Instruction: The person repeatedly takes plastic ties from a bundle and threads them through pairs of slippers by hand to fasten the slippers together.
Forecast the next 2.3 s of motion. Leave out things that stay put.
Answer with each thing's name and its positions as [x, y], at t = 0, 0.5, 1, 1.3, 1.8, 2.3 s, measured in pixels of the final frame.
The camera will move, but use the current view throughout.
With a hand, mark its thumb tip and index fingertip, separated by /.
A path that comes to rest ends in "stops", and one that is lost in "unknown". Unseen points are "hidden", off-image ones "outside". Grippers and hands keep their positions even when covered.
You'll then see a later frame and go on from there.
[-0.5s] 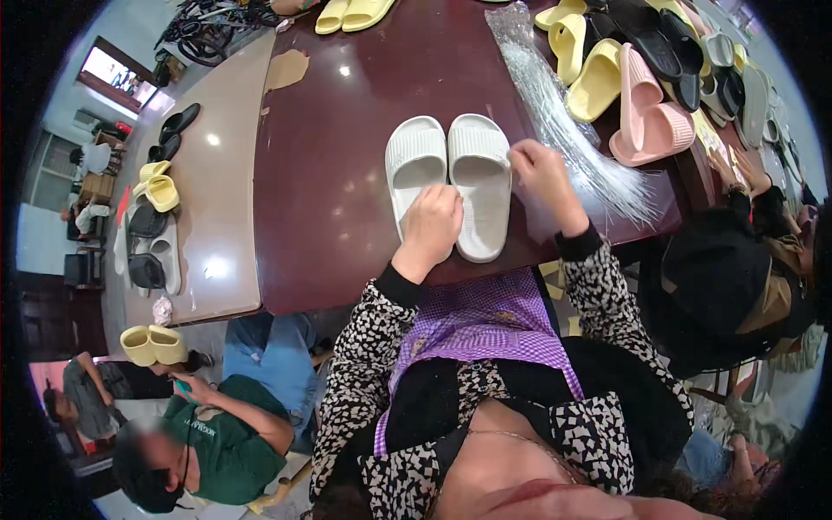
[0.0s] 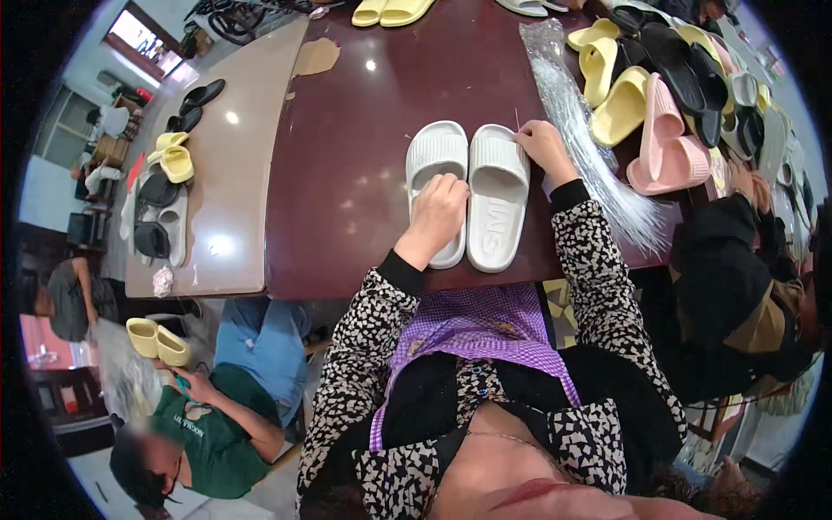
white slipper (left foot): [437, 190] [439, 195] [438, 193] [446, 214] stops
thin clear plastic tie: [516, 130] [433, 125] [450, 105] [452, 123] [478, 117] [466, 132]
left hand: [464, 194]/[463, 194] [457, 188]/[458, 183] [449, 186]/[450, 176] [450, 138]/[454, 133] [463, 126]/[466, 128] [455, 127]/[458, 128]
right hand: [516, 133]/[522, 132] [438, 131]/[441, 129] [451, 120]/[452, 121] [456, 134]/[454, 133] [487, 120]/[480, 118] [475, 138]/[473, 139]

